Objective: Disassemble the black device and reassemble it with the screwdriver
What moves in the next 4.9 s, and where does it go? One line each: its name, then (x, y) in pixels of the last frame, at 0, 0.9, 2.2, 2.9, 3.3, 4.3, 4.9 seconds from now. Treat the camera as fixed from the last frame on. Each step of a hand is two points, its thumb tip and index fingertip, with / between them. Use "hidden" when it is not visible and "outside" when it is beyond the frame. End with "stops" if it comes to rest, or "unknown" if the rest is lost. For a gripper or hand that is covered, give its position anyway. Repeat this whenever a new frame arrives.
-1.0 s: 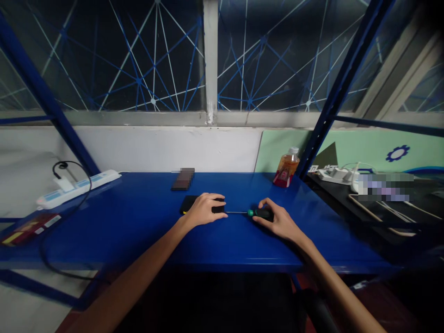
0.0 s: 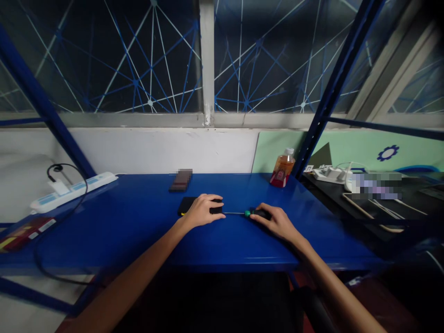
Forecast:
right hand: (253, 216)/(257, 217) (250, 219)/(255, 219) (250, 214)/(258, 219) (253, 211)/(255, 214) (246, 211)/(253, 206) (246, 209)/(251, 207) (247, 211)/(249, 207)

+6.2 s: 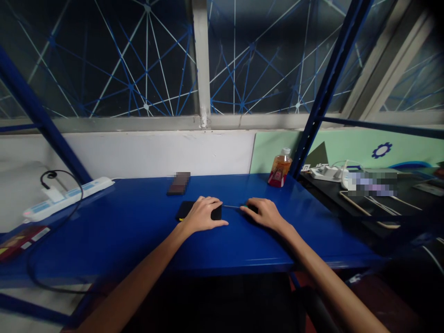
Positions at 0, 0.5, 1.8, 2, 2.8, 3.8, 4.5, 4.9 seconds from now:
green and black screwdriver: (246, 208) (247, 209) (246, 209) (246, 209) (248, 206) (249, 218) stops
right hand: (242, 208)/(248, 211) (242, 211)/(247, 210) (241, 211)/(247, 209) (242, 207)/(248, 208) (245, 205)/(251, 208) (243, 216)/(252, 222) (242, 216)/(252, 222) (245, 218)/(248, 218)

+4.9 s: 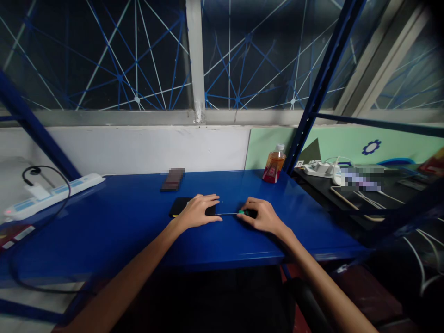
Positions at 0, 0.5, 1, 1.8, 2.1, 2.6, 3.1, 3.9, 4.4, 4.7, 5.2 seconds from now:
left hand: (223, 220)/(222, 202) (223, 220)/(221, 202) (223, 220)/(222, 202) (223, 220)/(222, 203) (223, 220)/(222, 202) (223, 221)/(222, 204) (218, 224)/(221, 199) (220, 214)/(222, 201) (218, 214)/(220, 209) stops
right hand: (239, 214)/(242, 214) (238, 212)/(248, 222) (237, 220)/(245, 214) (236, 220)/(245, 214) (238, 217)/(245, 215) (238, 216)/(244, 217) (238, 220)/(245, 215) stops

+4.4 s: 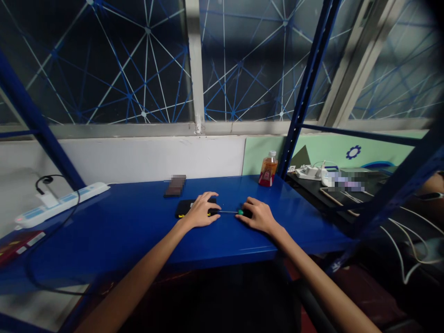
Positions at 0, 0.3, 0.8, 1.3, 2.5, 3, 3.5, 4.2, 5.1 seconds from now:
green and black screwdriver: (241, 212) (242, 212) (241, 211) (242, 211) (251, 203) stops
left hand: (219, 215)/(221, 211) (219, 214)/(220, 212) (218, 214)/(220, 213) (220, 211)/(220, 212) (204, 214)/(214, 204) (208, 213)/(216, 203) (213, 210)/(215, 203) (213, 207)/(209, 206) (202, 201)/(206, 196)
right hand: (237, 214)/(244, 213) (237, 215)/(244, 213) (238, 215)/(243, 213) (237, 211)/(245, 213) (244, 200)/(253, 208) stops

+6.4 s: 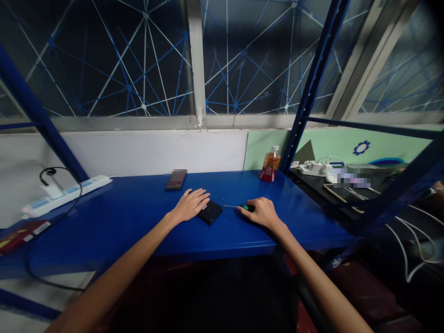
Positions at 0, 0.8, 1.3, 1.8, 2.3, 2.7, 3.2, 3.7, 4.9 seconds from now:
green and black screwdriver: (246, 207) (243, 207) (243, 207) (242, 207) (241, 208) (241, 206) (236, 200) stops
left hand: (207, 200)/(211, 194) (204, 198)/(206, 194) (206, 199)/(206, 195) (206, 200)/(203, 196) (204, 201)/(201, 198) (203, 198)/(203, 200) (215, 193)/(217, 190) stops
right hand: (239, 207)/(251, 213) (237, 207)/(248, 212) (237, 207)/(248, 212) (239, 210)/(243, 209) (238, 211)/(244, 210) (238, 205)/(245, 210) (232, 196)/(242, 205) (232, 202)/(237, 199) (233, 204)/(238, 201)

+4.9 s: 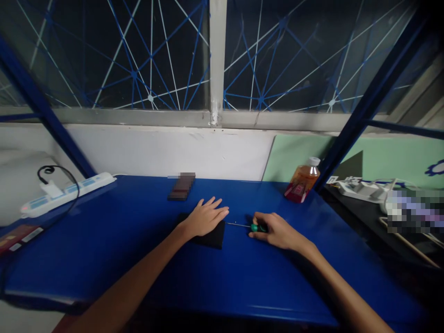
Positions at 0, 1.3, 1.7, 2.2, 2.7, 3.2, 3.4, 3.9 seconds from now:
left hand: (226, 213)/(230, 208) (226, 212)/(229, 206) (226, 211)/(227, 204) (224, 207)/(223, 199) (225, 207)/(227, 201) (225, 207)/(229, 203) (226, 210)/(230, 211) (226, 214)/(229, 216)
right hand: (249, 233)/(256, 228) (250, 227)/(257, 228) (250, 231)/(258, 227) (248, 226)/(257, 226) (249, 223)/(257, 224) (250, 221)/(256, 223) (250, 225)/(257, 221) (250, 224)/(255, 220)

